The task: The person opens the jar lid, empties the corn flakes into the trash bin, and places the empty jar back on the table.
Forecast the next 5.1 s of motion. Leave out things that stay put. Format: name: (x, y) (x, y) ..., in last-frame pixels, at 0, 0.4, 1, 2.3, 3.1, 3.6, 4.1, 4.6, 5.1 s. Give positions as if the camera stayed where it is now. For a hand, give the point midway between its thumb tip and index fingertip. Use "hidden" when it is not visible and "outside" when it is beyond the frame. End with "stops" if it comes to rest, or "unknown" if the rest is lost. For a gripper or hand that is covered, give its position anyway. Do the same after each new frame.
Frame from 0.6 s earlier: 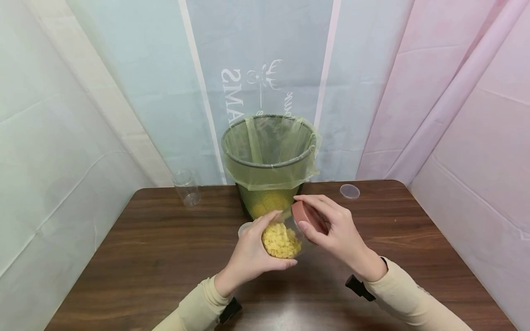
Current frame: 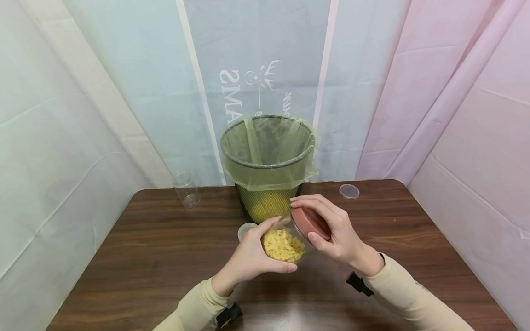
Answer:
clear plastic jar of corn flakes: (287, 238) (287, 238) (284, 233) (282, 231) (283, 230) (283, 230) (284, 232) (287, 228) (285, 225)
reddish-brown jar lid: (311, 223) (309, 223) (303, 217) (304, 214) (303, 213) (304, 214) (306, 209) (309, 206) (314, 203)
left hand: (297, 245) (295, 243) (291, 238) stops
right hand: (304, 219) (304, 220) (303, 204) (303, 210) (303, 203) (302, 206) (304, 202) (310, 197) (317, 194)

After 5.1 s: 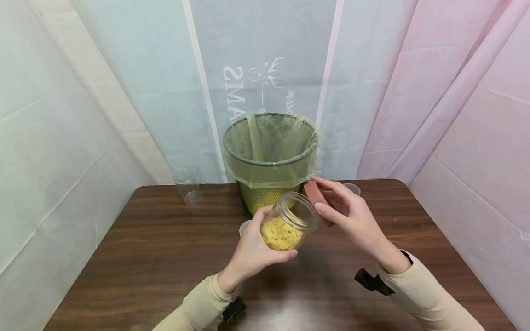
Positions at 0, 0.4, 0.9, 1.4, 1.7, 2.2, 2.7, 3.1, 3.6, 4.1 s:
clear plastic jar of corn flakes: (288, 222) (284, 219) (272, 216) (261, 215) (254, 214) (242, 212) (233, 211) (226, 212) (219, 213) (215, 214)
reddish-brown jar lid: (318, 201) (323, 202) (328, 205) (329, 209) (330, 208) (332, 207) (336, 207) (339, 207) (345, 205) (350, 206)
left hand: (292, 233) (287, 232) (276, 228) (266, 225) (260, 223) (248, 220) (238, 220) (232, 221) (226, 222) (222, 223)
right hand: (321, 192) (325, 194) (328, 199) (328, 201) (329, 201) (333, 201) (336, 202) (339, 202) (345, 201) (352, 202)

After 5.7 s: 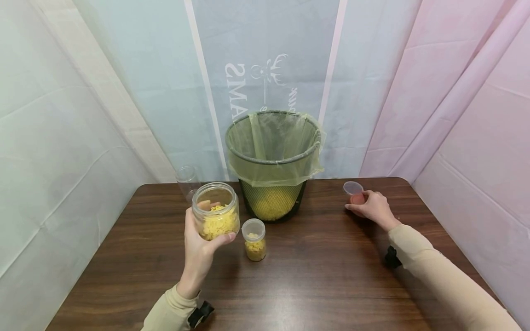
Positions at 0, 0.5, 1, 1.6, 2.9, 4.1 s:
clear plastic jar of corn flakes: (216, 211) (216, 210) (216, 211) (216, 210) (216, 210) (220, 190)
left hand: (223, 221) (223, 221) (222, 221) (222, 220) (223, 219) (227, 198)
right hand: (361, 200) (361, 201) (361, 201) (361, 203) (364, 195) (359, 179)

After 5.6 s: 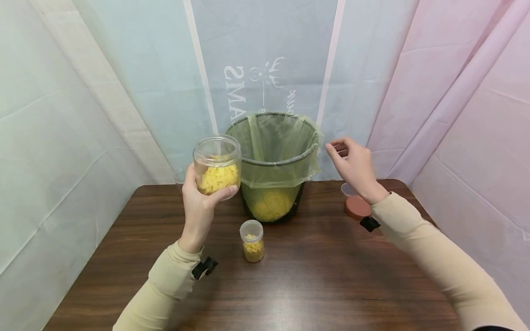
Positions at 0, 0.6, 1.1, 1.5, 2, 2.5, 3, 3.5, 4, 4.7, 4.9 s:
clear plastic jar of corn flakes: (218, 167) (218, 158) (219, 152) (223, 149) (224, 141) (225, 133) (232, 126) (237, 120) (241, 121) stops
left hand: (225, 173) (225, 163) (226, 156) (229, 154) (228, 145) (227, 139) (233, 131) (234, 126) (239, 123) stops
right hand: (334, 145) (323, 136) stops

